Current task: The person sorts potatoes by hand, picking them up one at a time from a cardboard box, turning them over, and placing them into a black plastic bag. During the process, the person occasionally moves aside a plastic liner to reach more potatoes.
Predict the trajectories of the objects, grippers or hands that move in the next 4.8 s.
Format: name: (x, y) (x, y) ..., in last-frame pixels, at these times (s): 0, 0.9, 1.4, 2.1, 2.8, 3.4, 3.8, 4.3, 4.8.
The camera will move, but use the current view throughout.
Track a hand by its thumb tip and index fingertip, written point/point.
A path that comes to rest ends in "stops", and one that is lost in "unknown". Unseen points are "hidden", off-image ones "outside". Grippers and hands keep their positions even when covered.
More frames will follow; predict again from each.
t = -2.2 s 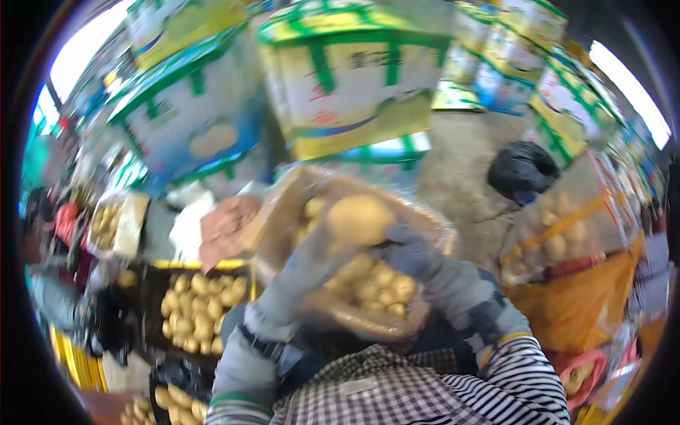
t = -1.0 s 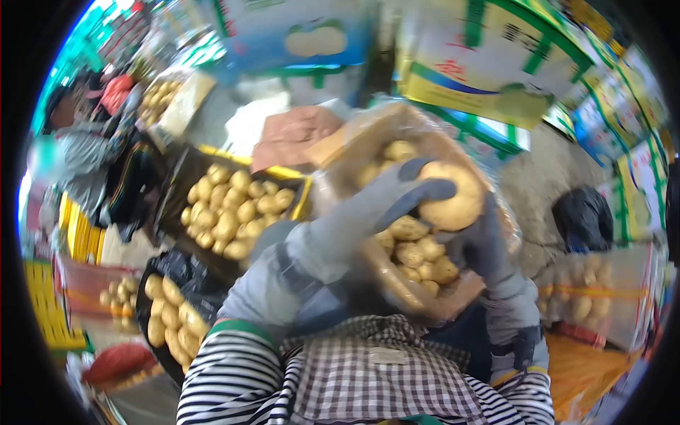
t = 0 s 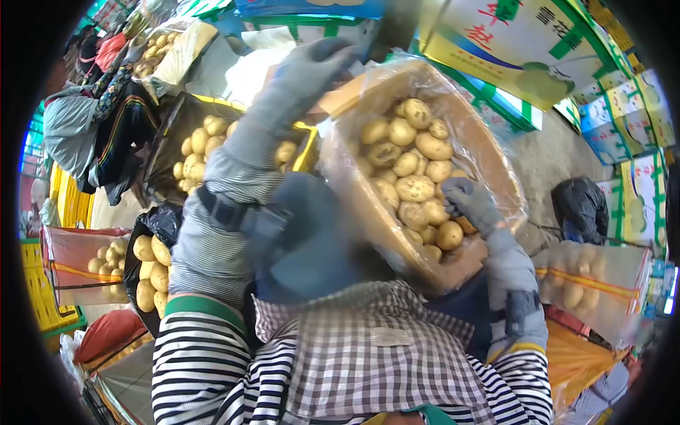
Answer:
speckled yellow potato: hidden (435, 170) (492, 169) (481, 162) (479, 163) (476, 164) (473, 166) (487, 159) (472, 169)
left hand: (350, 61)/(350, 54) (446, 112)/(451, 105) (481, 166)/(487, 143) (484, 147)/(473, 129) (483, 135)/(477, 137) (476, 124)/(462, 139) (477, 136)/(467, 140) (488, 135)/(485, 126) (479, 153)/(477, 136)
right hand: (449, 192)/(446, 185) (424, 189)/(446, 156) (476, 190)/(500, 157) (475, 192)/(485, 146) (505, 169)/(466, 159) (504, 161)/(464, 159) (505, 158)/(466, 146) (511, 165)/(469, 160) (503, 170)/(463, 177)

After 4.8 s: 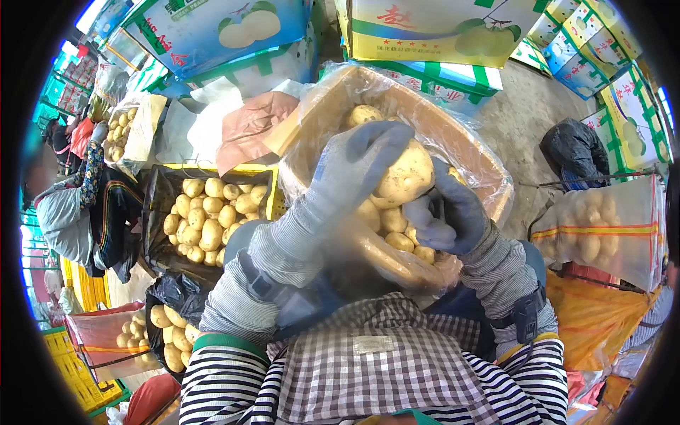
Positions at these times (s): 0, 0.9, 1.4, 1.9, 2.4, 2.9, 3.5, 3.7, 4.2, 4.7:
speckled yellow potato: (404, 172) (424, 166) (213, 224) hidden hidden hidden hidden hidden hidden hidden
large oblong potato: hidden hidden hidden hidden hidden (377, 166) (420, 166) (407, 179) (297, 270) (165, 389)
left hand: (404, 153)/(402, 132) (444, 178)/(404, 137) (214, 211)/(211, 203) (334, 113)/(337, 107) (342, 101)/(341, 103) (335, 114)/(345, 103) (408, 154)/(404, 118) (403, 139)/(400, 137) (275, 274)/(296, 218) (156, 385)/(148, 371)
right hand: (441, 160)/(397, 184) (444, 165)/(433, 152) (394, 183)/(383, 185) (405, 194)/(407, 180) (355, 216)/(357, 212) (391, 160)/(376, 173) (413, 213)/(423, 148) (415, 221)/(415, 148) (408, 240)/(348, 240) (424, 192)/(407, 188)

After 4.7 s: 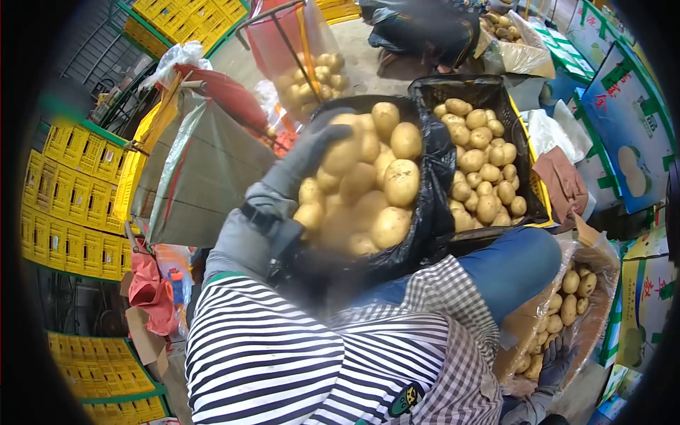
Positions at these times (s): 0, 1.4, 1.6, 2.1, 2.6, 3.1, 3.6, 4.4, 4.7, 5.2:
left hand: (352, 134)/(358, 118) (622, 273)/(626, 262) (621, 293)/(622, 291) (631, 261)/(632, 262) (608, 344)/(615, 333) (599, 356)/(627, 339) (615, 346)/(620, 336) (616, 346)/(617, 342) (613, 344)/(616, 339) (624, 292)/(622, 290)
right hand: (573, 351)/(569, 337) (554, 357)/(556, 351) (552, 354)/(554, 354) (562, 295)/(562, 299) (591, 362)/(611, 351) (596, 361)/(614, 347) stops

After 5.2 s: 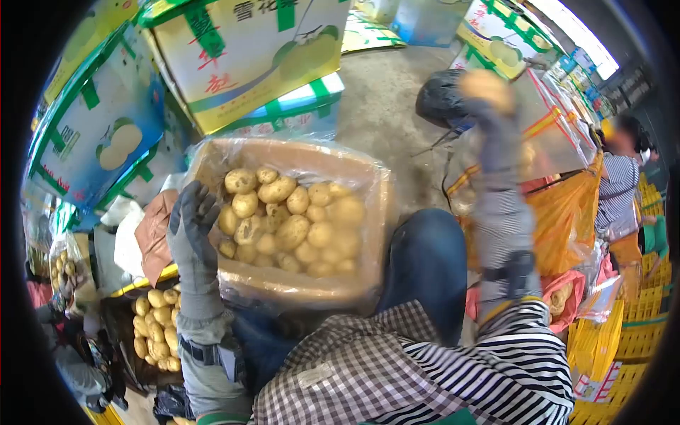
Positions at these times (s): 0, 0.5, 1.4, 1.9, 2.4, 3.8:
small smooth yellow potato: hidden hidden hidden (218, 195) (196, 196) hidden
left hand: (187, 199)/(194, 186) (170, 194)/(179, 185) (178, 196)/(189, 187) (222, 201)/(224, 184) (196, 201)/(205, 189) unknown
right hand: (485, 108)/(482, 94) (400, 136)/(400, 119) (292, 194)/(294, 179) (296, 177)/(297, 180) (300, 207)/(320, 188) outside

